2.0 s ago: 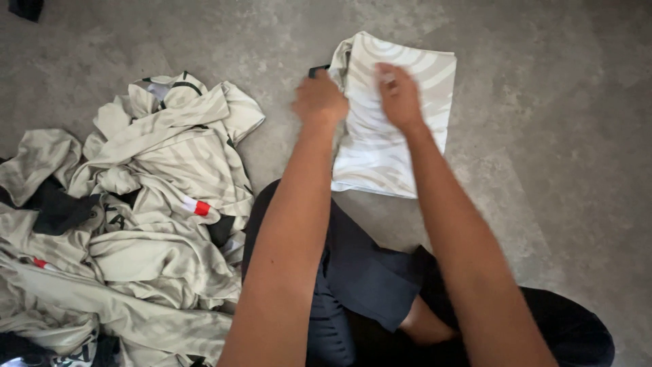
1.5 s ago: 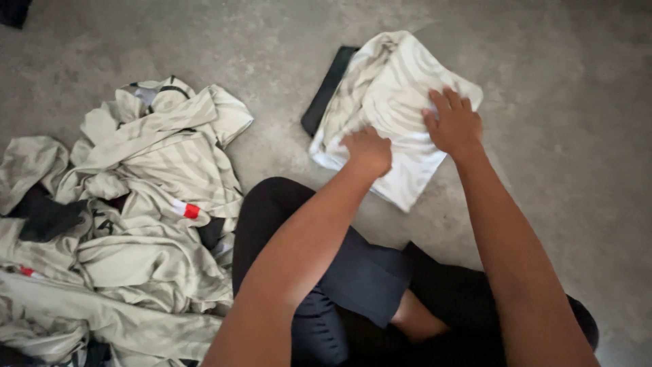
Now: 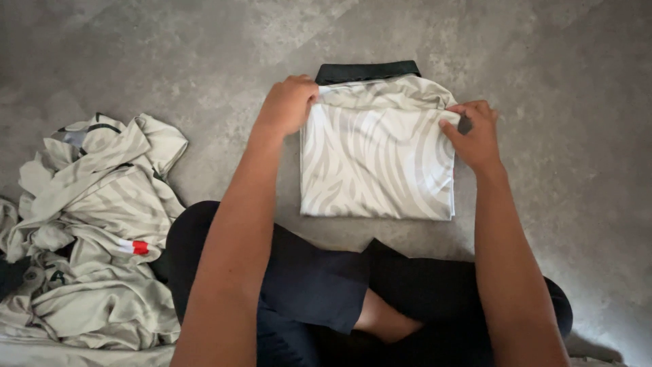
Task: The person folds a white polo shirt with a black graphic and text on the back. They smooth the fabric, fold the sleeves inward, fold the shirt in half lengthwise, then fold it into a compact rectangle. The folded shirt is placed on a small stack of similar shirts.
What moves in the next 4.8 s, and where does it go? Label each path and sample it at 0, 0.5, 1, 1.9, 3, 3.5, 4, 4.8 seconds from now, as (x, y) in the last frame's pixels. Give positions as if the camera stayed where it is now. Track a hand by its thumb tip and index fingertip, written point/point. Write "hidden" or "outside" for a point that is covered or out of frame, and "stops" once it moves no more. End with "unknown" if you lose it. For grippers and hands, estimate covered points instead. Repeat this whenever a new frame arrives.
left hand: (308, 99)/(308, 106) (316, 98)/(318, 101) (312, 99)/(316, 88) (339, 108)/(319, 105) (315, 114)/(318, 109) (310, 114)/(316, 111) (310, 115)/(316, 112) (307, 110)/(307, 106)
right hand: (441, 124)/(449, 111) (442, 123)/(450, 111) (445, 123)/(450, 113) (446, 122)/(452, 115) (459, 124)/(456, 116) (461, 123)/(451, 112) (446, 117)/(444, 116) (450, 121)/(453, 115)

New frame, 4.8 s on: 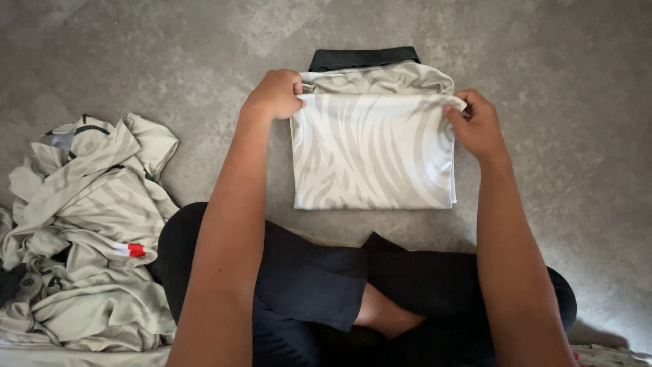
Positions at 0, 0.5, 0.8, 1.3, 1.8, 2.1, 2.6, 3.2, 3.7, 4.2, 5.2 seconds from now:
white patterned polo shirt with black collar: (373, 134) (373, 125) (374, 124) (374, 117) (370, 112) (373, 106) (373, 102) (373, 118) (383, 179) (382, 175) (383, 168)
left hand: (299, 102)/(299, 98) (303, 77)/(296, 81) (302, 89)/(295, 86) (301, 73)/(294, 75) (297, 64)/(288, 59) (293, 55)/(287, 46) (358, 109)/(348, 71) (365, 149)/(362, 111) (367, 167)/(367, 145) (328, 129)/(327, 111) (329, 107)/(325, 104)
right hand: (448, 108)/(451, 102) (463, 87)/(470, 85) (443, 109)/(471, 73) (449, 107)/(447, 85) (437, 111)/(449, 73) (439, 106)/(456, 67) (411, 109)/(427, 72) (376, 155)/(381, 124) (401, 190)/(401, 175) (454, 151)/(467, 130) (466, 125)/(476, 125)

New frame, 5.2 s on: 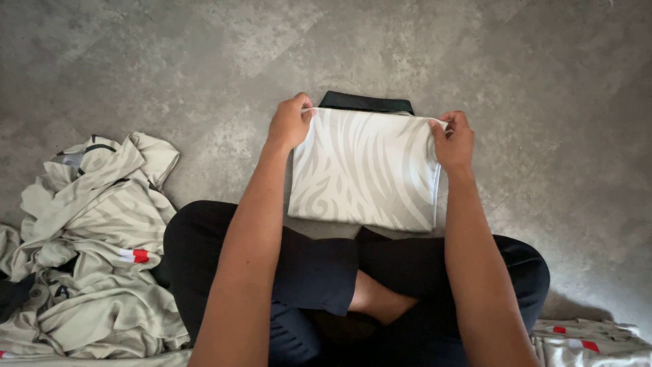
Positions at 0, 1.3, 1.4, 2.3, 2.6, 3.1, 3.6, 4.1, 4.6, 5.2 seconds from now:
white patterned polo shirt with black collar: (366, 164) (364, 165) (362, 165) (368, 173) (368, 170) (376, 170) (364, 172) (373, 173) (380, 171) (378, 173)
left hand: (313, 112)/(310, 111) (318, 143)/(311, 125) (305, 143)/(295, 126) (313, 184)/(294, 176) (316, 169)/(302, 167) (316, 135)/(304, 153) (312, 140)/(302, 138) (353, 156)/(354, 131) (372, 180)/(361, 165) (343, 159)/(345, 143)
right hand: (434, 122)/(443, 121) (395, 145)/(406, 120) (416, 141)/(434, 123) (335, 233)/(335, 203) (327, 232)/(329, 191) (340, 196)/(344, 183) (323, 216)/(322, 200) (367, 149)/(356, 152) (363, 152)/(364, 152) (364, 155)/(368, 145)

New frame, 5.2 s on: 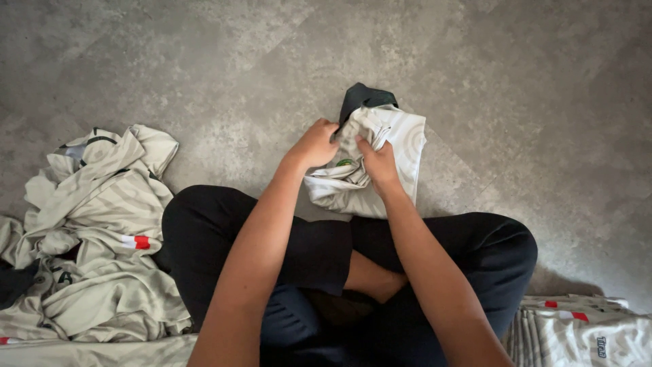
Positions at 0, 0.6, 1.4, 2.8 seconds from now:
white patterned polo shirt with black collar: (371, 156) (376, 155) (370, 146) (363, 141)
left hand: (337, 144)/(338, 130) (353, 155)/(361, 141) (285, 84)/(307, 101) (302, 119)/(300, 118)
right hand: (356, 138)/(359, 130) (371, 130)/(377, 128) (406, 118)/(390, 111) (421, 131)/(429, 134)

